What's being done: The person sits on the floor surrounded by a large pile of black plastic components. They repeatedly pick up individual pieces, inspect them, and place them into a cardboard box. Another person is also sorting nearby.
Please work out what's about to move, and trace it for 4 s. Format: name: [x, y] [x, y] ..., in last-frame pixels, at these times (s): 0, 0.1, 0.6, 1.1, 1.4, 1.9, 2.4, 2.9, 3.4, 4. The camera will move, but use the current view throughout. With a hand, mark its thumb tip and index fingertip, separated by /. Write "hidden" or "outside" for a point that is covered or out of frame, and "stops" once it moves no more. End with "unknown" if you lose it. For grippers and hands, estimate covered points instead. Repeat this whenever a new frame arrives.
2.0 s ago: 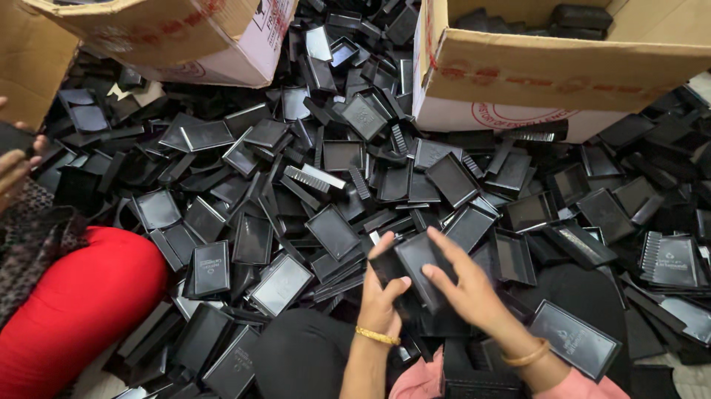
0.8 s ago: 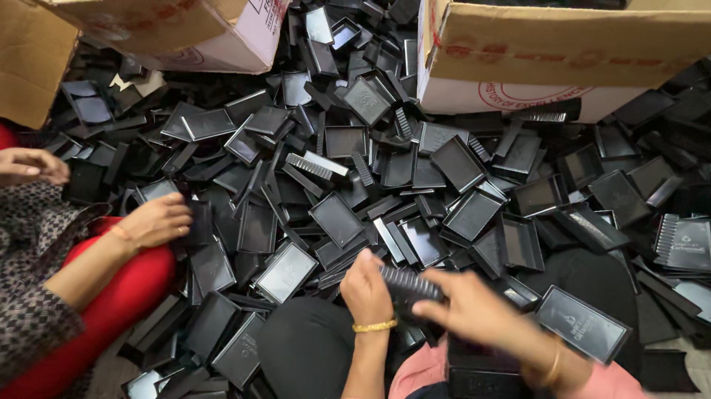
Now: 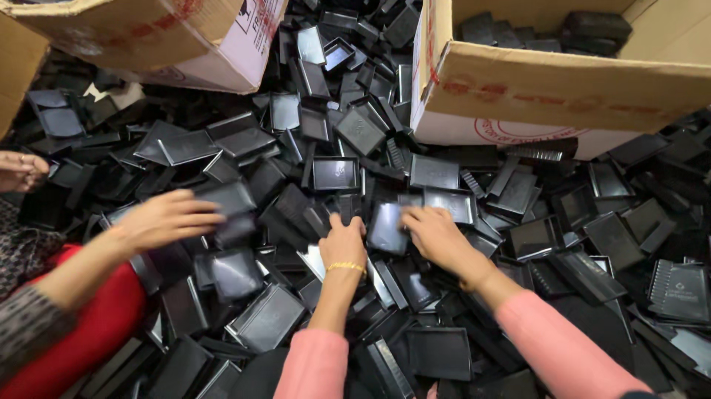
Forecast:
ribbed black plastic case half: [348, 211] [348, 221] [414, 303] [407, 313] [421, 314] [418, 245] hidden hidden hidden hidden
black plastic case half: [388, 227] [403, 252] [439, 291] [425, 311] [428, 314] [424, 244] hidden hidden hidden hidden
black plastic case half: hidden hidden hidden hidden hidden hidden hidden [386, 264] [387, 292] hidden
ribbed black plastic case half: hidden hidden [416, 244] [416, 244] [416, 244] [414, 247] [411, 249] [412, 252] [394, 284] hidden
left hand: [358, 235]/[361, 219] [361, 256]/[364, 222] [385, 267]/[414, 254] [383, 268]/[406, 246] [389, 269]/[408, 272] [361, 240]/[368, 244] [369, 213]/[357, 205] [349, 233]/[382, 215] [350, 237]/[373, 256] [363, 201]/[357, 198]
right hand: [410, 237]/[390, 218] [427, 260]/[415, 246] [445, 293]/[450, 254] [423, 327]/[435, 275] [433, 323]/[419, 300] [457, 249]/[476, 245] [413, 274]/[425, 235] [413, 287]/[428, 240] [411, 311]/[408, 282] [491, 159]/[499, 132]

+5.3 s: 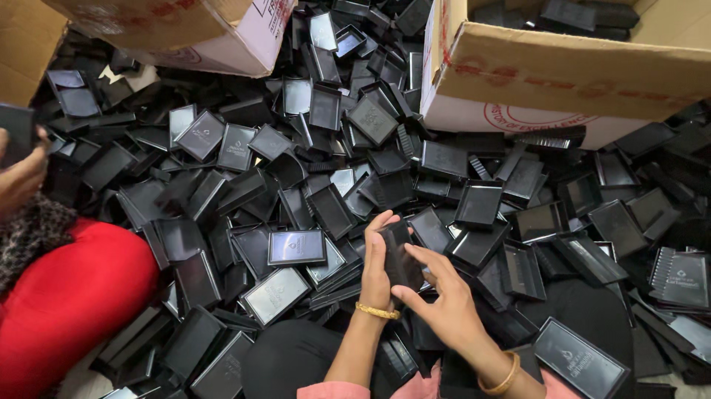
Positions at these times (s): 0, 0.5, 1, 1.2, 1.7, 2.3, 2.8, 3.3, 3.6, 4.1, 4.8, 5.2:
ribbed black plastic case: [400, 257] [394, 275] hidden hidden hidden hidden hidden hidden hidden hidden hidden hidden
black plastic case half: [331, 211] [331, 211] [334, 212] [333, 205] [366, 244] [384, 254] [379, 283] [471, 76] hidden hidden hidden hidden
ribbed black plastic case half: [429, 231] [429, 231] [429, 231] [424, 231] [418, 227] [396, 249] [383, 273] [468, 82] hidden hidden hidden hidden
black plastic case half: hidden hidden hidden hidden hidden hidden hidden hidden [344, 276] [369, 276] [380, 272] [379, 300]
ribbed black plastic case half: hidden hidden hidden hidden hidden hidden hidden hidden hidden [410, 238] [391, 269] [381, 286]
left hand: [370, 232]/[391, 215] [344, 229]/[363, 246] [319, 199]/[296, 185] [312, 195]/[303, 184] [322, 210]/[344, 196] [367, 217]/[394, 202] [351, 222]/[367, 238] [342, 284]/[327, 275] [321, 258]/[317, 251] [347, 249]/[344, 228] [353, 248]/[378, 230] [323, 249]/[348, 268]
right hand: [400, 292]/[409, 250] [405, 303]/[416, 283] [432, 206]/[445, 177] [419, 251]/[426, 209] [410, 257]/[425, 203] [391, 278]/[407, 225] [393, 288]/[387, 263] [490, 147]/[484, 134] [390, 259]/[401, 235] [421, 260]/[430, 244] [382, 289]/[395, 261] [397, 318]/[410, 292]

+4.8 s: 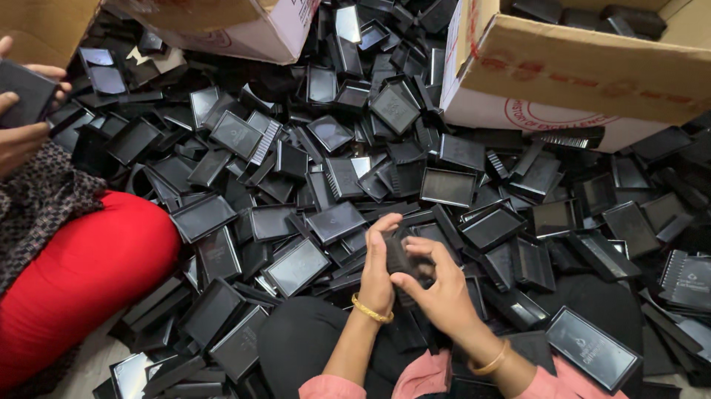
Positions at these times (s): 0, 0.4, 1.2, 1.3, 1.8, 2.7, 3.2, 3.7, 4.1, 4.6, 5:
black plastic case half: [396, 258] [394, 285] hidden hidden hidden hidden hidden hidden hidden hidden hidden
ribbed black plastic case half: [407, 256] [396, 271] hidden hidden hidden hidden hidden hidden hidden hidden hidden
black plastic case half: hidden hidden [383, 266] [404, 270] [420, 272] [578, 52] hidden hidden hidden hidden hidden
ribbed black plastic case half: hidden hidden [443, 255] [440, 246] [429, 266] [581, 52] hidden hidden hidden hidden hidden
black plastic case half: hidden hidden hidden hidden hidden hidden [408, 277] [431, 282] [431, 288] [432, 297] [455, 196]
ribbed black plastic case half: hidden hidden hidden hidden hidden hidden [480, 278] [440, 275] [440, 286] [438, 293] [459, 197]
left hand: [371, 232]/[395, 218] [342, 232]/[364, 253] [383, 268]/[382, 229] [401, 265]/[394, 229] [388, 246]/[413, 233] [414, 281]/[392, 277] [398, 257]/[398, 241] [426, 254]/[440, 244] [406, 250]/[431, 237] [424, 253]/[412, 263] [394, 252]/[392, 260]
right hand: [396, 275]/[410, 249] [410, 303]/[424, 279] [458, 255]/[458, 240] [446, 265]/[453, 242] [421, 307]/[436, 263] [576, 146]/[576, 133] [490, 263]/[483, 249] [438, 277]/[449, 263] [431, 294]/[451, 258] [454, 299]/[440, 285] [489, 227]/[504, 223]

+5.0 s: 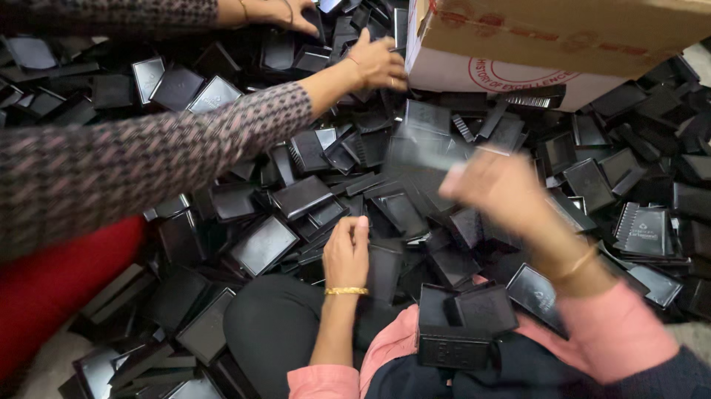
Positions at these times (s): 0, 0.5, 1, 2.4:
black plastic case half: [381, 269] [401, 260] [378, 237] hidden
ribbed black plastic case half: hidden [447, 259] [404, 249] hidden
left hand: [365, 223]/[364, 232] [386, 254]/[384, 237] [353, 209]/[376, 198] [402, 231]/[402, 220]
right hand: [455, 190]/[469, 184] [473, 250]/[437, 214] [398, 269]/[411, 219] [461, 231]/[452, 210]

